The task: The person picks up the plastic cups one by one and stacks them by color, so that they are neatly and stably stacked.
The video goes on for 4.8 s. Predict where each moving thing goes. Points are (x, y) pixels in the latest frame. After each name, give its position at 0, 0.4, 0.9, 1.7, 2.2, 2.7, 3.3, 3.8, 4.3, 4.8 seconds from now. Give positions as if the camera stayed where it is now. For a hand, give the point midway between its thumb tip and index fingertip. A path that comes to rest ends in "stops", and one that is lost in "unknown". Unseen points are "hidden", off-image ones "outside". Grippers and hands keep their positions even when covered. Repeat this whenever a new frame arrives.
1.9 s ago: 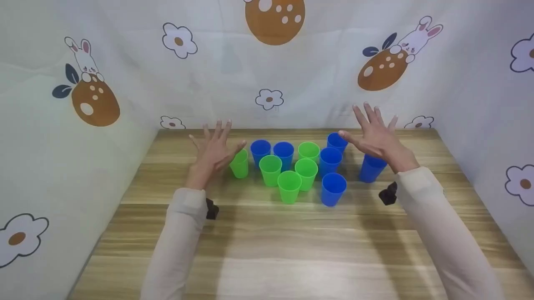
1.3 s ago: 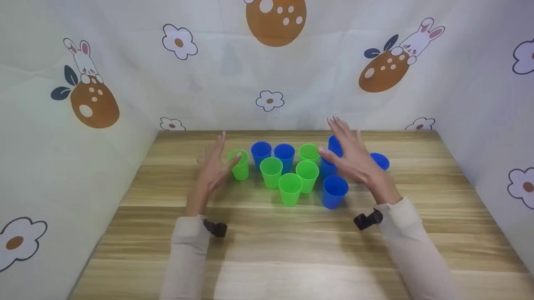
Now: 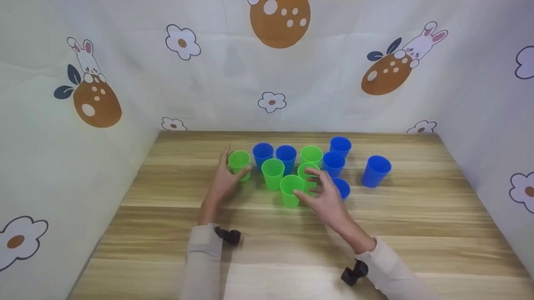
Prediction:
green plastic cup: (291, 191) (291, 191) (289, 190) (288, 185) (282, 169) (269, 152) (243, 143) (236, 153) (239, 161) (239, 161)
right hand: (296, 183) (294, 188) (288, 186) (283, 180) (274, 163) (260, 144) (237, 134) (231, 146) (237, 153) (257, 148)

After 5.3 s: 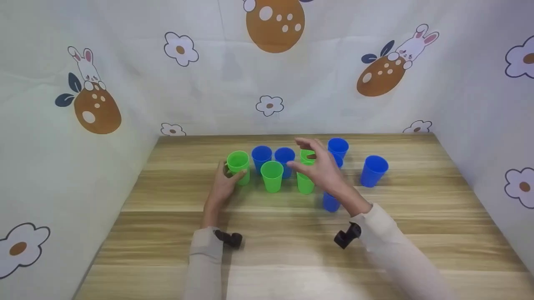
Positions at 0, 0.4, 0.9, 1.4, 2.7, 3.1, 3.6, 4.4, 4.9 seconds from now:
green plastic cup: (305, 179) (305, 179) (305, 179) (307, 177) (295, 159) (281, 150) (261, 144) (237, 151) (238, 161)
right hand: (288, 154) (305, 162) (308, 168) (306, 171) (292, 152) (278, 143) (257, 139) (234, 144) (240, 153)

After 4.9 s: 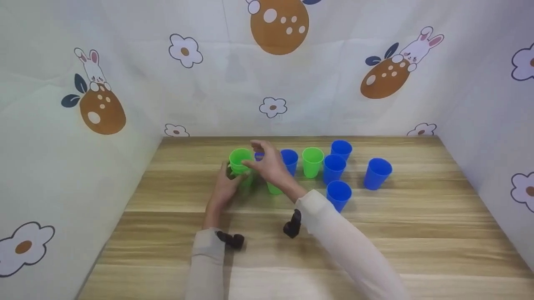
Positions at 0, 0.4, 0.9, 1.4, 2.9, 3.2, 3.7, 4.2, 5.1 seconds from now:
green plastic cup: (274, 184) (274, 184) (274, 184) (274, 178) (272, 168) (267, 154) (252, 138) (241, 144) (240, 158)
right hand: (243, 154) (257, 158) (271, 172) (280, 178) (270, 166) (265, 152) (248, 134) (237, 141) (264, 150)

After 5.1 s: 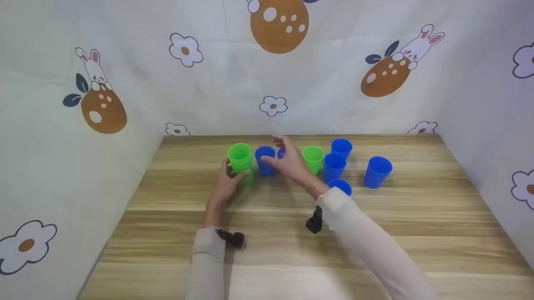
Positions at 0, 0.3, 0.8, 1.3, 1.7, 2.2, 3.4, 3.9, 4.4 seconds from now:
green plastic cup: (313, 159) (313, 159) (313, 159) (313, 159) (312, 161) (309, 156) (291, 137) (262, 137) (237, 136)
right hand: (264, 149) (285, 143) (303, 146) (309, 154) (309, 155) (307, 152) (289, 129) (258, 128) (233, 130)

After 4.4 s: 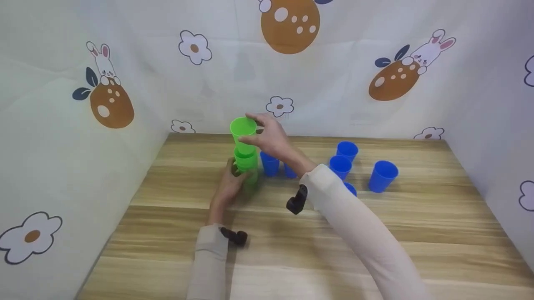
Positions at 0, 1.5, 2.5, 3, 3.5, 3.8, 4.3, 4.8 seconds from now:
green plastic cup: (244, 135) (240, 151) stops
left hand: (244, 165) (243, 166) (234, 156) (226, 143) (255, 145) (263, 150) (268, 160) (266, 158)
right hand: (239, 129) (319, 138) (384, 154) (380, 165) (383, 171) stops

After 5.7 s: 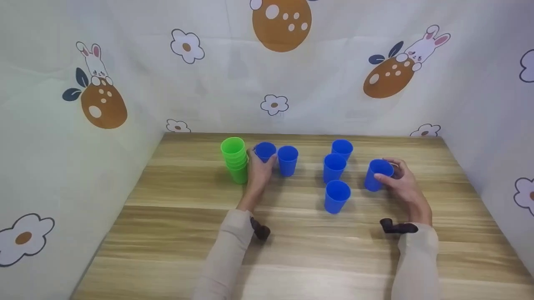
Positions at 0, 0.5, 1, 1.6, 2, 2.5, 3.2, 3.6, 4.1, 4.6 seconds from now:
blue plastic cup: (265, 155) (272, 139) (295, 123) (358, 130) (376, 146) (383, 153) (379, 170) stops
left hand: (262, 152) (269, 136) (294, 119) (358, 125) (377, 140) (383, 147) (377, 153) (354, 149) (319, 145) (291, 150)

